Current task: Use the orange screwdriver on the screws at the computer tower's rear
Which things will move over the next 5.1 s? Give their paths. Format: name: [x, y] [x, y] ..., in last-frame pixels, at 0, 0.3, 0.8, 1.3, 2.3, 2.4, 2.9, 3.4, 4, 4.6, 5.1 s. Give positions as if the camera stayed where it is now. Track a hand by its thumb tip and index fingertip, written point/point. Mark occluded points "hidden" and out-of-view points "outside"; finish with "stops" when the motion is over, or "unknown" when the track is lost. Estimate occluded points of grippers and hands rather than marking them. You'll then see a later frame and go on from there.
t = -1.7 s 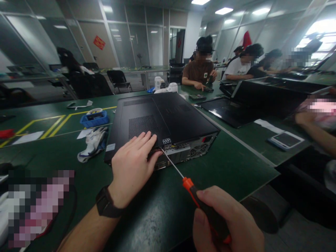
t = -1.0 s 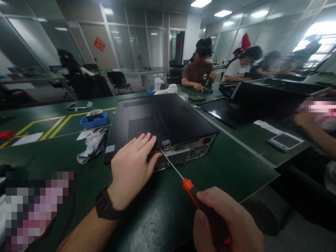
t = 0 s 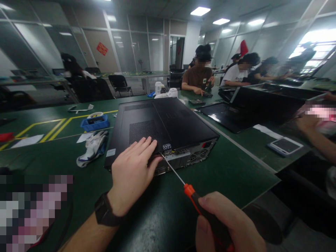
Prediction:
orange and black screwdriver: [190, 192] [190, 192] [190, 192] [190, 192] [187, 197] [186, 197] [186, 198] [186, 195] [188, 193] stops
right hand: [206, 214]/[201, 204] [205, 215]/[200, 205] [204, 213]/[198, 204] [203, 214]/[198, 204] [198, 223]/[194, 210] [199, 223]/[193, 209] [199, 224]/[196, 210] [201, 223]/[198, 208] [203, 220]/[198, 207] [203, 219]/[199, 203] [202, 224]/[198, 208]

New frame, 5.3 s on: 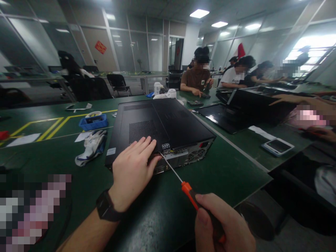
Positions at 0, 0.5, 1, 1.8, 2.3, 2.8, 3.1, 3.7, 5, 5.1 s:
orange and black screwdriver: [187, 189] [187, 188] [186, 189] [188, 188] [187, 189] [187, 188] [187, 188] [188, 187] [205, 168] [207, 159]
right hand: [200, 208]/[196, 198] [199, 213]/[194, 200] [199, 211]/[196, 200] [200, 211]/[196, 197] [200, 209]/[196, 199] [202, 210]/[197, 199] [202, 212]/[197, 200] [202, 210]/[197, 197] [208, 181]/[220, 176] [208, 169]/[221, 167]

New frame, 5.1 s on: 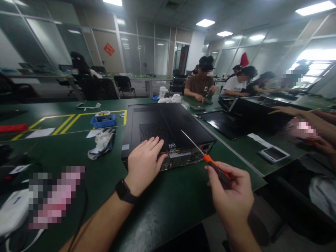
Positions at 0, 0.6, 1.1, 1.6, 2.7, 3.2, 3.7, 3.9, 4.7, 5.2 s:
orange and black screwdriver: [208, 159] [222, 140] [221, 138] [225, 134] [248, 152] [258, 140] [253, 135] [251, 133] [238, 135] [241, 136]
black computer tower: [167, 134] [167, 134] [167, 133] [166, 135] [169, 147] [193, 133] [200, 127] stops
left hand: [164, 153]/[164, 141] [165, 153]/[163, 140] [165, 152]/[163, 141] [143, 150]/[132, 138] [138, 165]/[127, 158] [170, 139]/[161, 137] [181, 128]/[176, 131] [183, 128]/[175, 128] [193, 138]/[191, 129] [192, 138]/[192, 132]
right hand: [209, 168]/[220, 166] [215, 145]/[217, 146] [214, 141]/[215, 144] [211, 136]/[216, 135] [233, 151]/[235, 160] [243, 141]/[246, 144] unknown

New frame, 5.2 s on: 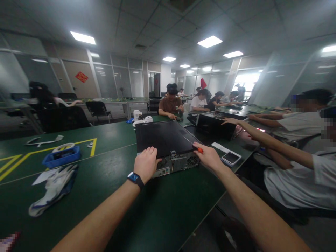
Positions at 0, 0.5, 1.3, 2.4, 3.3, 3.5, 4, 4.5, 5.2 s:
orange and black screwdriver: [199, 148] [197, 153] [176, 158] [164, 217] [206, 145] [207, 145] [201, 164] [188, 163] [170, 165]
black computer tower: [165, 146] [165, 146] [167, 145] [166, 144] [168, 145] [169, 145] [158, 151] [140, 161] [116, 171]
left hand: [158, 158]/[158, 153] [159, 159]/[159, 152] [159, 158]/[158, 151] [159, 159]/[157, 151] [151, 152]/[146, 147] [144, 151]/[144, 153] [121, 155]/[126, 154] [91, 183]/[95, 177] [49, 208]/[55, 199]
right hand: [195, 151]/[191, 145] [194, 154]/[191, 146] [168, 156]/[167, 159] [163, 214]/[156, 209] [199, 144]/[200, 146] [197, 145]/[200, 146] [193, 158]/[193, 161] [180, 160]/[179, 161] [162, 163]/[163, 164]

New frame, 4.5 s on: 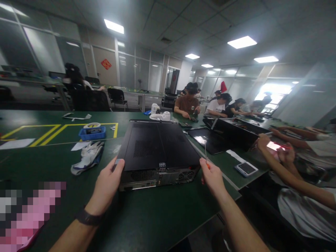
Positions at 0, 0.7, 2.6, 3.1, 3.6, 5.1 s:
orange and black screwdriver: [207, 163] [185, 164] [191, 159] [184, 172] hidden [170, 188]
black computer tower: [159, 152] [139, 155] hidden hidden [139, 149] [139, 149]
left hand: [123, 160]/[124, 156] [94, 172]/[94, 166] unknown
right hand: [200, 159]/[197, 160] [184, 157]/[181, 159] [189, 155]/[187, 160] [181, 171]/[185, 167] [178, 156]/[182, 145] [155, 164]/[161, 145]

